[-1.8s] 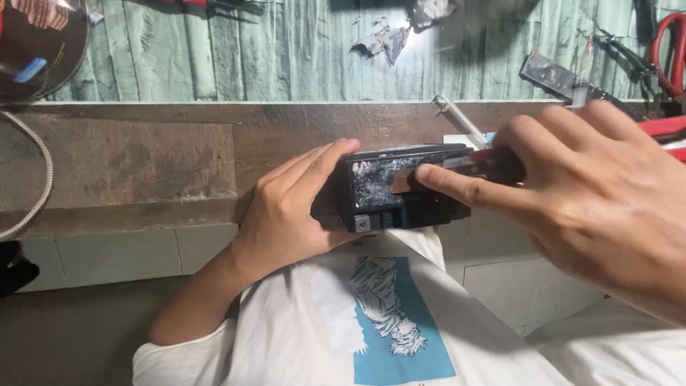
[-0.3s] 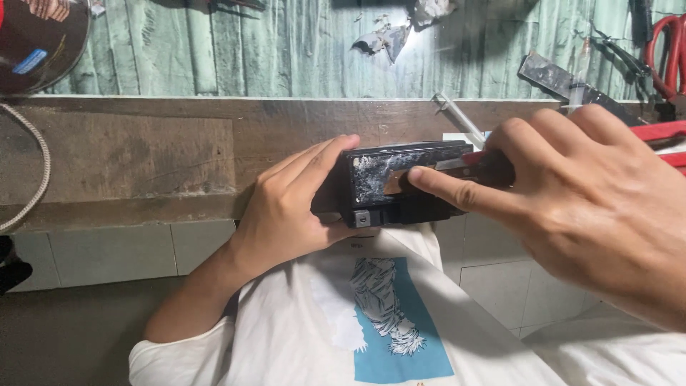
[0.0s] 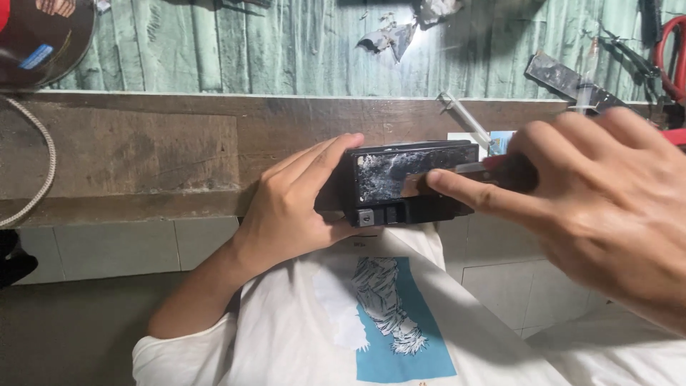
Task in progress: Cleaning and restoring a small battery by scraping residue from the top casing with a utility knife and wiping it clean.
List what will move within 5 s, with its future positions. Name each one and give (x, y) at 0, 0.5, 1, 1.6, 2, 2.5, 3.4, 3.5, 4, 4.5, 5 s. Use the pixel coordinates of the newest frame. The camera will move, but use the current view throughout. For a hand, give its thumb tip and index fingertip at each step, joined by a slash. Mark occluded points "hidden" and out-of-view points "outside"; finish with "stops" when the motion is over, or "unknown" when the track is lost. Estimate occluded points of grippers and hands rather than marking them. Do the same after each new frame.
small black battery with white residue: (407, 184) (408, 184) (408, 183) (408, 184) (410, 185) (408, 182) (409, 181) (408, 182) (409, 179) (410, 180) (414, 172)
red utility knife: (520, 166) (515, 167) (514, 166) (519, 159) (525, 146) (517, 144) (513, 129) (513, 135) (513, 145) (506, 159) (492, 171)
left hand: (385, 230)/(359, 140) (385, 230)/(359, 140) (385, 226)/(359, 137) (385, 224)/(357, 135) (385, 227)/(357, 131) (384, 223)/(355, 129) (382, 219)/(355, 123) (381, 218)/(352, 123) (381, 214)/(355, 120) (384, 220)/(357, 125) (392, 221)/(353, 126)
right hand: (509, 180)/(431, 165) (502, 186)/(418, 165) (504, 193)/(413, 160) (514, 174)/(434, 156) (519, 165)/(426, 147) (512, 164)/(425, 145) (503, 146)/(408, 139) (507, 156)/(414, 141) (500, 169)/(412, 144) (491, 189)/(409, 152) (494, 209)/(406, 153)

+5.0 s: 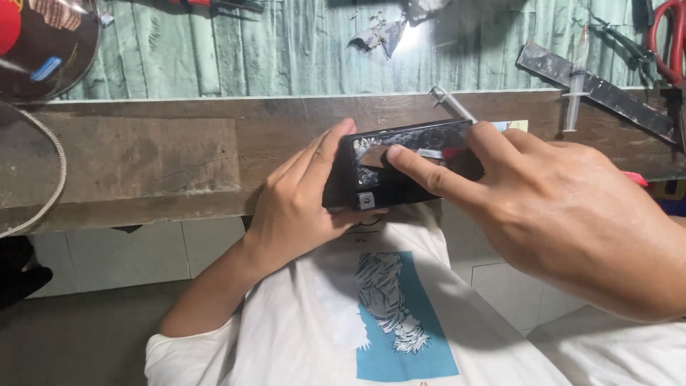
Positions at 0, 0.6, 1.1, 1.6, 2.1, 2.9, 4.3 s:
small black battery with white residue: (407, 165) (408, 151) (405, 151) (407, 153) (406, 150) (428, 171) (428, 162)
red utility knife: (482, 161) (466, 176) (466, 173) (487, 151) (491, 136) (481, 149) (528, 225)
left hand: (388, 213)/(346, 123) (400, 204)/(340, 137) (397, 204)/(340, 134) (405, 218)/(347, 134) (408, 229)/(345, 153) (422, 280)/(433, 117) (446, 229)/(376, 102)
right hand: (487, 198)/(399, 147) (482, 215)/(401, 157) (477, 208)/(407, 155) (491, 163)/(483, 105) (474, 131)/(502, 78) (478, 129)/(493, 65) (512, 260)/(466, 194)

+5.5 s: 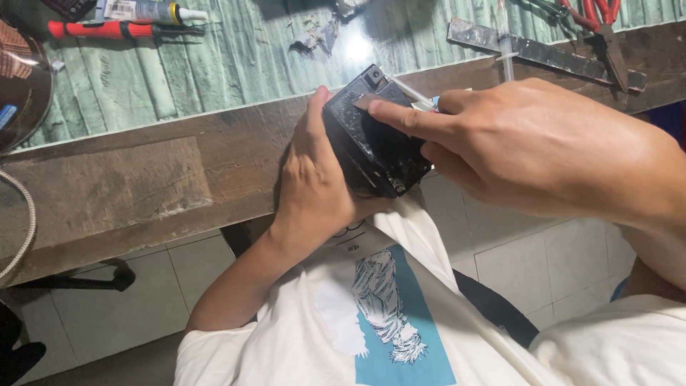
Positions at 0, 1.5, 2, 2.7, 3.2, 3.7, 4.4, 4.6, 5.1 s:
red utility knife: (439, 112) (418, 121) (414, 117) (418, 119) (425, 116) (427, 113) (428, 111) (432, 110) (426, 112)
right hand: (435, 154)/(373, 101) (417, 155)/(352, 106) (413, 152)/(353, 100) (417, 155)/(357, 105) (421, 155)/(362, 99) (424, 151)/(367, 95) (421, 153)/(367, 93) (425, 148)/(369, 94) (419, 151)/(362, 92)

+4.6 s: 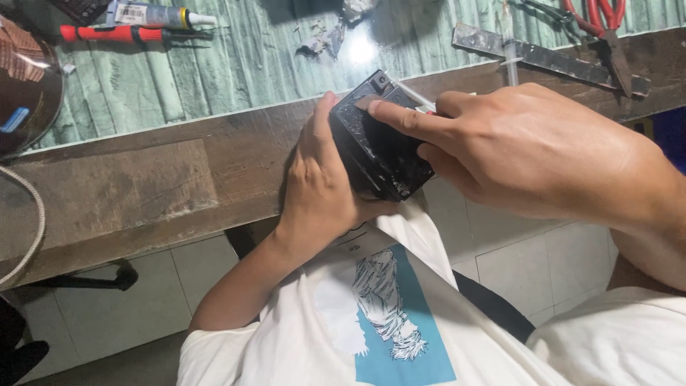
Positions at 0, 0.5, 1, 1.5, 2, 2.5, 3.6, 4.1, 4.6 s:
small black battery with white residue: (381, 137) (378, 137) (378, 137) (379, 136) (378, 136) (375, 124) (353, 116) stops
red utility knife: (435, 115) (430, 117) (422, 125) (432, 125) (433, 118) (472, 31) outside outside (500, 15)
left hand: (411, 209)/(323, 97) (409, 204)/(320, 97) (409, 206)/(323, 99) (408, 198)/(320, 97) (408, 200)/(318, 97) (393, 191)/(321, 88) (308, 138)/(304, 122) (310, 131)/(304, 120) (309, 139)/(303, 127)
right hand: (428, 152)/(373, 98) (422, 155)/(366, 96) (413, 161)/(359, 105) (424, 160)/(371, 106) (429, 158)/(375, 101) (451, 47)/outside outside/(495, 12) outside (509, 12)/outside

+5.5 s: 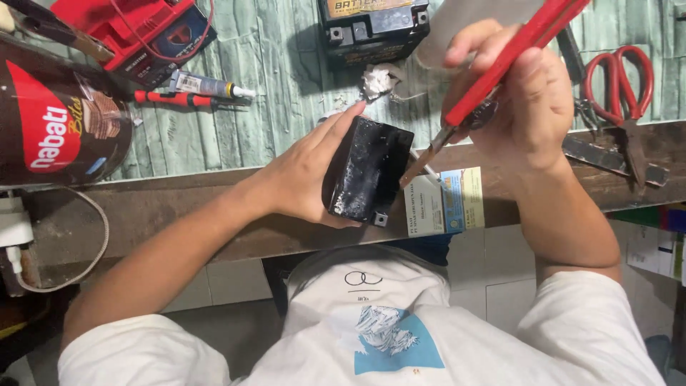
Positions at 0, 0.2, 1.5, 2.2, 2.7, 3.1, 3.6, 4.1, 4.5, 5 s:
small black battery with white residue: (369, 172) (366, 170) (360, 157) stops
red utility knife: (498, 75) (457, 87) (420, 277) (412, 271) (418, 270) (422, 266) (423, 260) (425, 247) (423, 251) (418, 242)
left hand: (362, 231)/(361, 105) (361, 233)/(356, 107) (381, 217)/(320, 103) (377, 207)/(325, 102) (384, 222)/(325, 101) (384, 219)/(328, 102) (385, 216)/(327, 103) (384, 217)/(331, 102) (380, 214)/(326, 102) (378, 209)/(327, 101)
right hand: (530, 54)/(474, 70) (454, 96)/(451, 51) (410, 299)/(421, 292) (396, 274)/(395, 270) (388, 274)/(396, 246) (390, 267)/(397, 231) (392, 259)/(394, 222) (384, 239)/(394, 244) (386, 251)/(391, 212) (378, 232)/(382, 229)

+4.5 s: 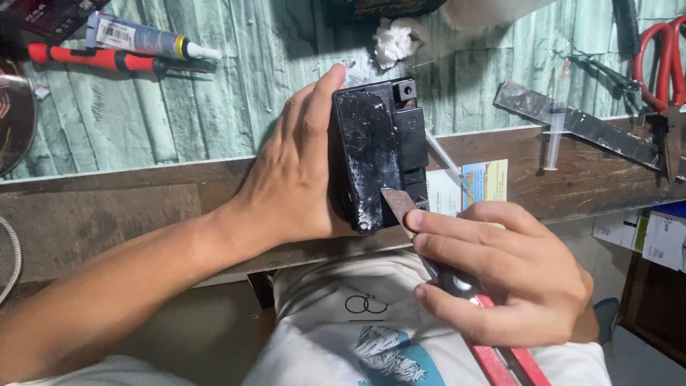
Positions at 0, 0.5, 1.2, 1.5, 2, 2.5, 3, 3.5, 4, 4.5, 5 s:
red utility knife: (471, 300) (471, 294) (480, 271) (478, 278) (487, 276) (472, 282) (447, 279) (452, 285) (447, 274) (445, 275) (434, 273)
left hand: (395, 228)/(332, 78) (392, 221)/(333, 76) (393, 223)/(335, 79) (393, 218)/(336, 79) (393, 219)/(335, 78) (393, 219)/(335, 78) (392, 219)/(335, 77) (390, 224)/(336, 79) (322, 175)/(333, 77) (327, 173)/(329, 75) (385, 214)/(327, 76)
right hand: (414, 291)/(425, 243) (408, 272)/(417, 273) (416, 225)/(410, 226) (419, 228)/(405, 230) (432, 224)/(408, 225) (428, 234)/(400, 224) (409, 236)/(384, 224) (405, 243)/(382, 221) (387, 234)/(375, 214) (392, 235)/(375, 214) (388, 227)/(372, 217)

